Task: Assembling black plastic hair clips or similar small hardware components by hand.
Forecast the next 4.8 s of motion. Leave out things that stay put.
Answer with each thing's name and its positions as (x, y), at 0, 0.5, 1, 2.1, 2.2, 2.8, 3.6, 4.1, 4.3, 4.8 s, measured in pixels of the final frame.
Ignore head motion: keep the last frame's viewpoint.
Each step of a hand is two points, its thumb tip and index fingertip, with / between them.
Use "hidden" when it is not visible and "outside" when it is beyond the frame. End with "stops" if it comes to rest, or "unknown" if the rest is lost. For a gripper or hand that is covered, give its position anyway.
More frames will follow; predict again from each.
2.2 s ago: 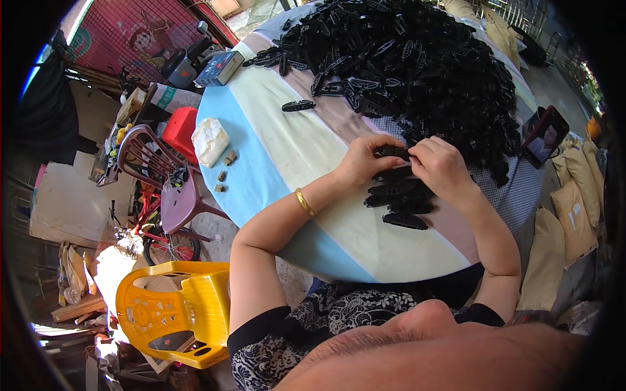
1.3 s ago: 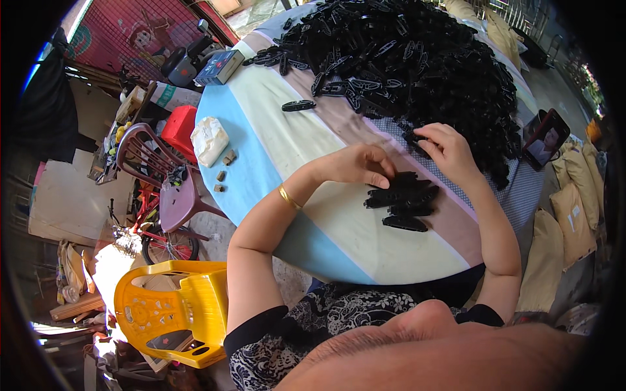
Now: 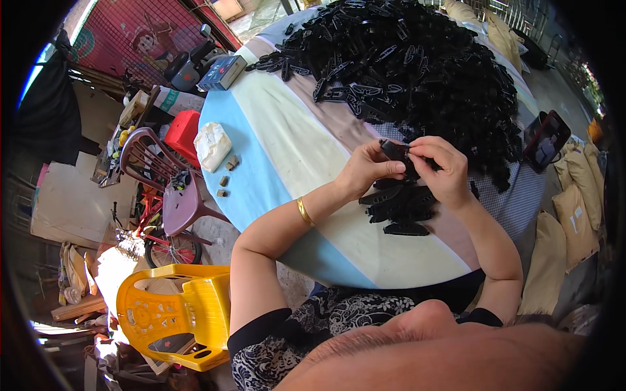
black plastic clip: (397, 156) (397, 153) (395, 168) (394, 181) (394, 181) (394, 181) hidden hidden hidden hidden
black plastic clip: hidden hidden hidden (342, 95) (344, 98) (407, 151) (404, 159) (399, 167) (399, 160) (408, 183)
left hand: (400, 165)/(403, 151) (393, 152)/(401, 146) (393, 159)/(398, 166) (345, 115)/(351, 105) (348, 113)/(352, 105) (399, 146)/(405, 141) (396, 142)/(409, 155) (402, 155)/(409, 165) (402, 173)/(409, 160) (403, 193)/(414, 170)
right hand: (415, 154)/(415, 150) (416, 156)/(415, 153) (417, 171)/(410, 166) (431, 166)/(429, 158) (432, 157)/(426, 147) (422, 150)/(424, 146) (421, 161)/(419, 159) (422, 166)/(418, 160) (415, 167)/(414, 153) (428, 151)/(420, 134)

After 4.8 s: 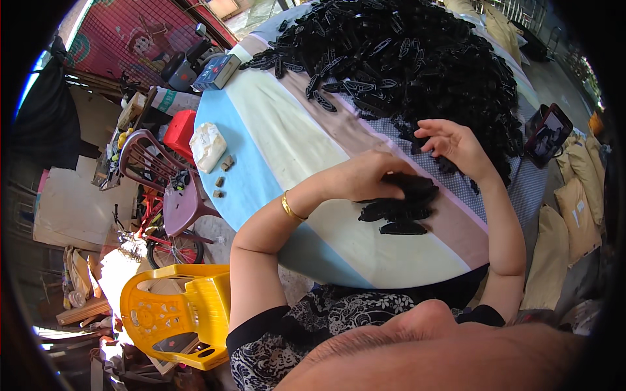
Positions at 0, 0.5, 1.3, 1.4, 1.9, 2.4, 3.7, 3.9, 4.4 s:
black plastic clip: hidden (364, 92) (399, 137) (403, 142) (402, 142) (407, 167) hidden hidden hidden
left hand: (399, 190)/(410, 167) (362, 108)/(369, 97) (400, 151)/(401, 132) (403, 154)/(404, 136) (402, 146)/(403, 132) (409, 187)/(422, 146) (405, 152)/(410, 137) (407, 151)/(410, 134) (404, 150)/(403, 128)
right hand: (423, 147)/(416, 129) (417, 155)/(410, 149) (417, 142)/(420, 137) (417, 144)/(419, 139) (407, 154)/(411, 139) (425, 150)/(422, 122) (418, 142)/(423, 137) (417, 148)/(419, 142) (405, 157)/(403, 138)

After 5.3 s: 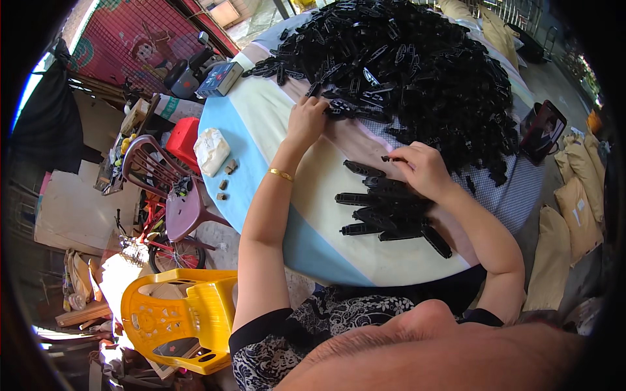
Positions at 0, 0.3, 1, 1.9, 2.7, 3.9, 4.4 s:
black plastic clip: (315, 102) (390, 135) (398, 139) (393, 155) hidden hidden hidden
small black clip insert: (392, 158) (407, 135) (409, 137) hidden hidden hidden hidden
left hand: (320, 115)/(325, 106) (381, 131)/(384, 117) (391, 138)/(395, 126) (398, 165)/(401, 156) (377, 149)/(386, 136) (403, 163)/(399, 147) (396, 153)/(396, 140)
right hand: (396, 163)/(391, 158) (411, 143)/(410, 136) (415, 144)/(417, 140) (414, 162)/(407, 154) (412, 148)/(410, 129) (409, 149)/(408, 141) (410, 161)/(409, 156)

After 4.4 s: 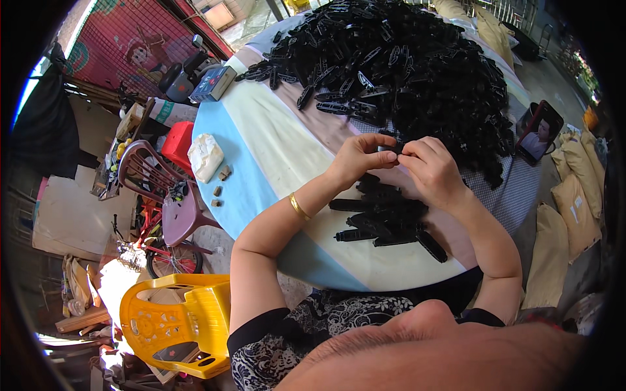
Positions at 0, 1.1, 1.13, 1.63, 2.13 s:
black plastic clip: (393, 151) (398, 178) stops
black plastic clip: (334, 108) (344, 110) (344, 111) (397, 147) (390, 140)
left hand: (391, 157)/(391, 143) (351, 123)/(351, 107) (350, 124)/(351, 109) (389, 152)/(386, 137) (390, 150)/(385, 129)
right hand: (405, 165)/(404, 160) (404, 157)/(404, 151) (404, 158)/(405, 151) (404, 152)/(412, 143) (404, 157)/(405, 147)

